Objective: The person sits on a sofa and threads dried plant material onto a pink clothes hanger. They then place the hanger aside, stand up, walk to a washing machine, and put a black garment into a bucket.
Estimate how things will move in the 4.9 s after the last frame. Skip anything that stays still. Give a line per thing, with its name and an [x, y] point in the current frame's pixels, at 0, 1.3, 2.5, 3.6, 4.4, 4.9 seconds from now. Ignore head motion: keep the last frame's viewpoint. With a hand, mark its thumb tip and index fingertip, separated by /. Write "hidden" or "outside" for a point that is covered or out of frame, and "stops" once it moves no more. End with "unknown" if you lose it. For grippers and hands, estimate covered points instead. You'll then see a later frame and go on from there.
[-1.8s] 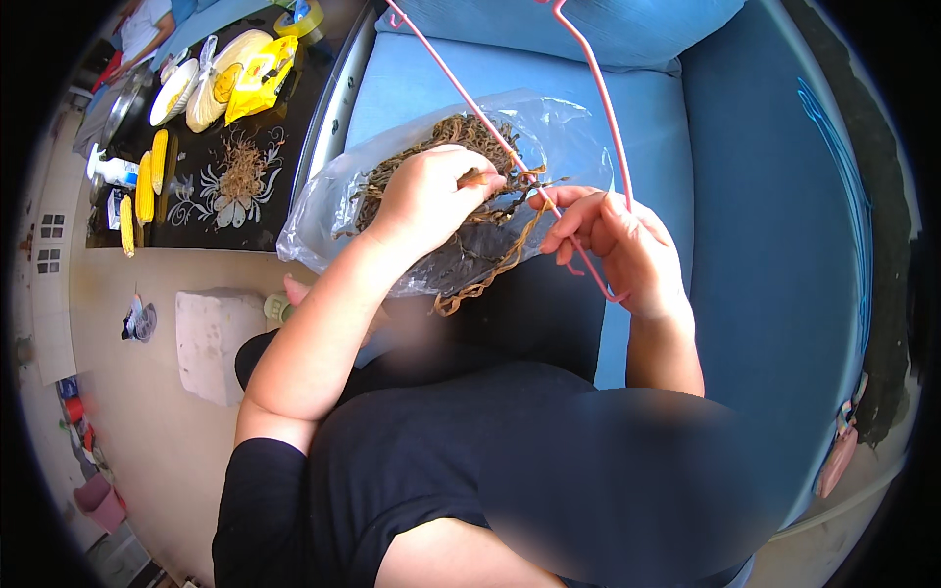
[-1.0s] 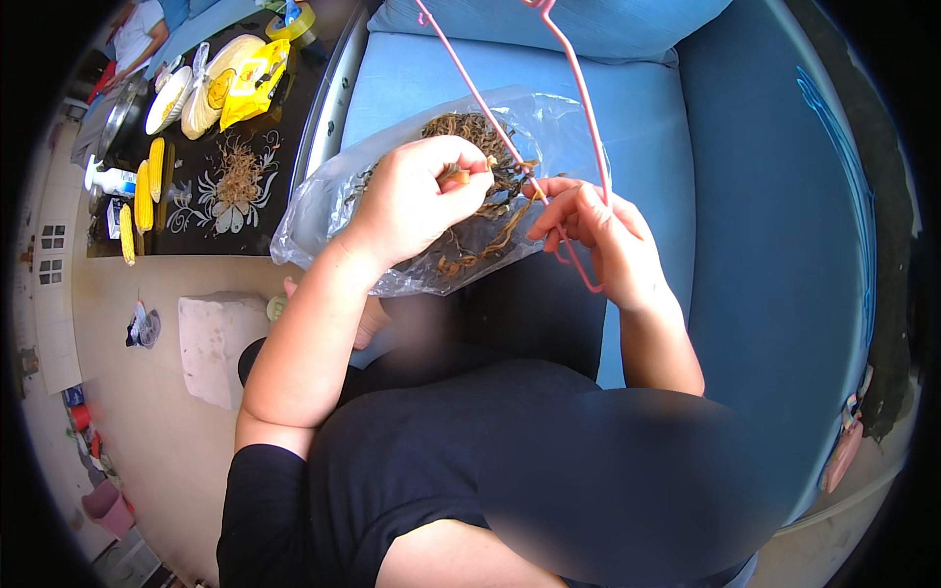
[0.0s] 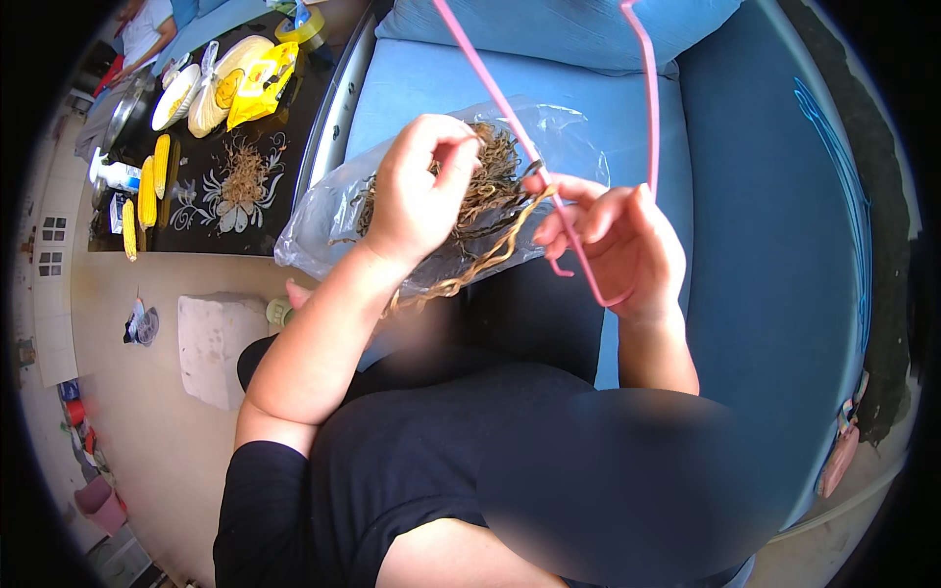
pink clothes hanger: [570, 110] [528, 102] [530, 94] [490, 89] [701, 129] [633, 177]
twisted dried plant strand: [493, 253] [495, 245] [481, 182] [421, 149] hidden hidden
left hand: [473, 146]/[468, 141] [427, 141]/[409, 126] [505, 188]/[501, 183] [339, 118]/[353, 120] [457, 234]/[489, 193] [443, 184]/[429, 185]
right hand: [648, 184]/[596, 230] [586, 188]/[548, 228] [584, 167]/[546, 189] [630, 187]/[602, 181] [711, 212]/[708, 202] [645, 257]/[651, 253]

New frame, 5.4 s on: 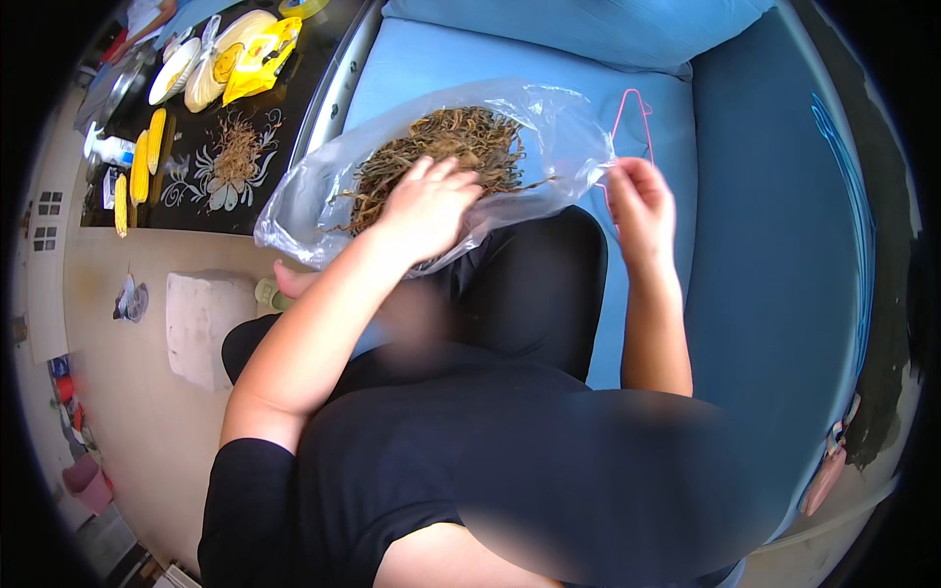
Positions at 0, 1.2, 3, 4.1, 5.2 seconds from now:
pink clothes hanger: [631, 140] [839, 163] [866, 233] stops
clear plastic bag of dried plant material: [437, 173] [457, 192] [391, 188] [514, 133] [450, 134]
left hand: [460, 202]/[476, 186] [478, 301]/[483, 291] [253, 201]/[259, 193] [369, 83]/[358, 35] [420, 142]/[406, 137]
right hand: [613, 171]/[610, 169] [874, 231]/[872, 224] [664, 58]/[650, 64] [698, 70]/[703, 40] [532, 164]/[542, 144]

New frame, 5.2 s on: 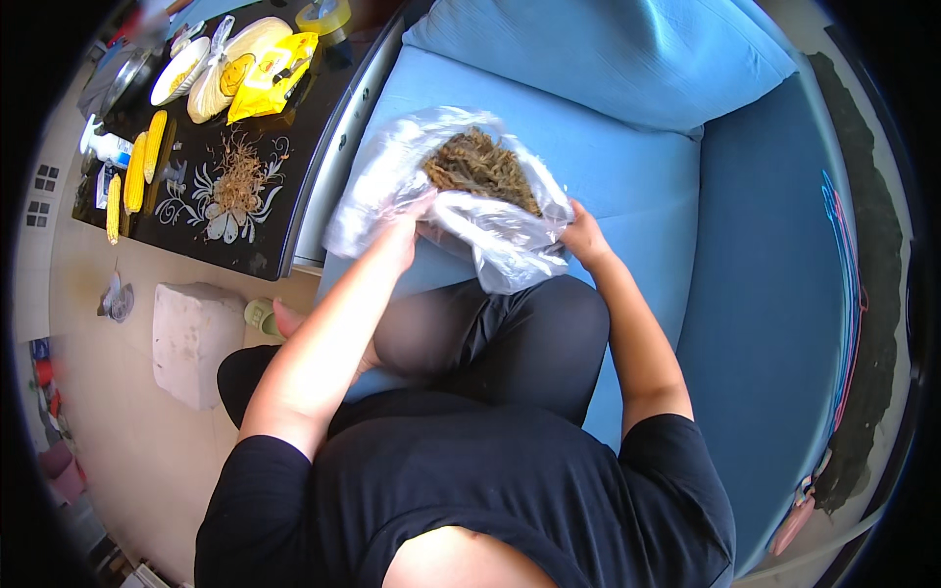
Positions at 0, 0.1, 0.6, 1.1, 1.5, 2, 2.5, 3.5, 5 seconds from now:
clear plastic bag of dried plant material: [463, 188] [446, 197] [456, 154] [489, 118] [868, 200] [860, 210] [893, 276] stops
left hand: [432, 193]/[415, 181] [426, 206]/[415, 210] [446, 179]/[438, 158] [486, 154]/[493, 143] [883, 226]/[855, 169] [606, 213]/[610, 198] [237, 339]/[232, 325] [218, 388]/[217, 374] outside
right hand: [541, 224]/[551, 201] [547, 225]/[566, 189] [491, 190]/[489, 164] [568, 180]/[561, 129] [907, 251]/[890, 195] [862, 264]/[861, 268] [647, 177]/[640, 142] [147, 348]/[149, 330] [115, 494]/[123, 489]

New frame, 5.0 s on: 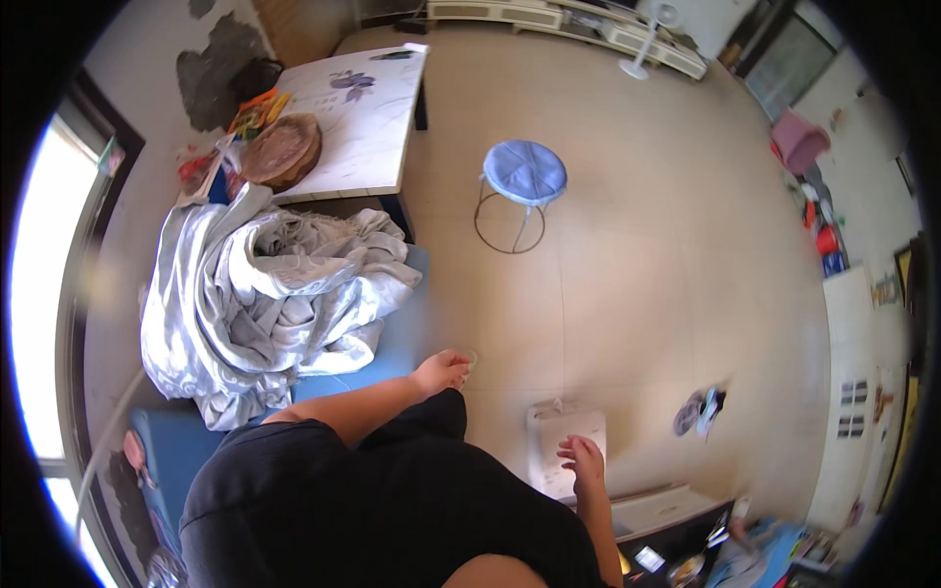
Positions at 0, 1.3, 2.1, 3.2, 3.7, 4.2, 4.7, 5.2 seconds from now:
left hand: [468, 366]/[470, 364] [670, 163]/[667, 169] [755, 130]/[754, 133] [781, 115]/[782, 119] [780, 106]/[780, 106] [774, 90]/[774, 93] [761, 75]/[760, 77] [769, 74]/[769, 76]
right hand: [575, 440]/[569, 438] [728, 218]/[721, 220] [779, 180]/[775, 183] [804, 153]/[802, 155] [798, 132]/[796, 133] [789, 114]/[788, 115] [779, 95]/[777, 96] [781, 93]/[780, 94]

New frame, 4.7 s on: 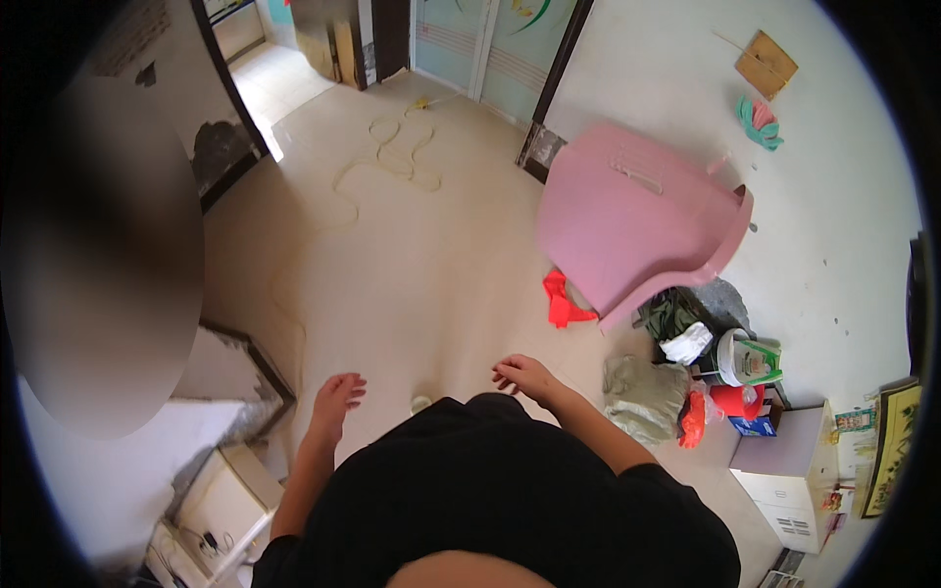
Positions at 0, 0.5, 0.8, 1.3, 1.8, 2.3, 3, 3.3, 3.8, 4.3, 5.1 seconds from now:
frosted glass sliding door panel with floral pattern: [526, 51] [526, 51] [526, 51] [526, 51] [526, 51] [609, 19] [597, 10] [593, 21] [601, 26] [598, 25] [586, 5]
left hand: [350, 377]/[358, 377] [402, 148]/[408, 153] [387, 103]/[392, 107] [438, 27]/[441, 32] [465, 19]/[466, 23] [494, 7]/[494, 5] [495, 4]/[496, 4] [493, 8]/[494, 8] [510, 11]/[509, 12] [527, 27]/[530, 29] [536, 42]/[534, 46]
right hand: [499, 366]/[494, 372] [508, 163]/[503, 171] [474, 95]/[472, 102] [486, 54]/[489, 60] [495, 5]/[498, 6] outside outside outside [514, 12]/[515, 13] [540, 35]/[541, 38] [565, 58]/[564, 59]

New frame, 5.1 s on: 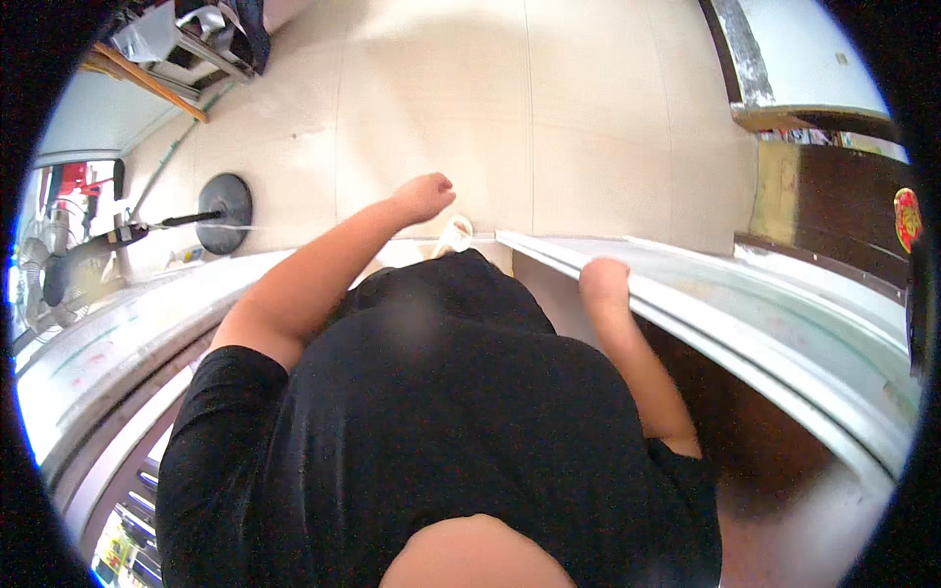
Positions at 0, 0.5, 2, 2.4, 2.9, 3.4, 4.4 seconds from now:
frosted glass sliding door panel with floral pattern: [743, 316] [277, 144] [277, 144] [277, 144] [277, 144] [277, 144] hidden
left hand: [453, 196]/[445, 189] [386, 149]/[384, 152] [174, 142]/[179, 149] [199, 151]/[210, 156] [237, 101]/[247, 104] [136, 171]/[141, 178] [81, 209]/[86, 214]
right hand: [595, 280]/[593, 285] [578, 254]/[584, 261] [231, 24]/[239, 26] [155, 117]/[162, 117] [163, 130]/[170, 132] [139, 137]/[144, 137] [82, 144]/[88, 139]

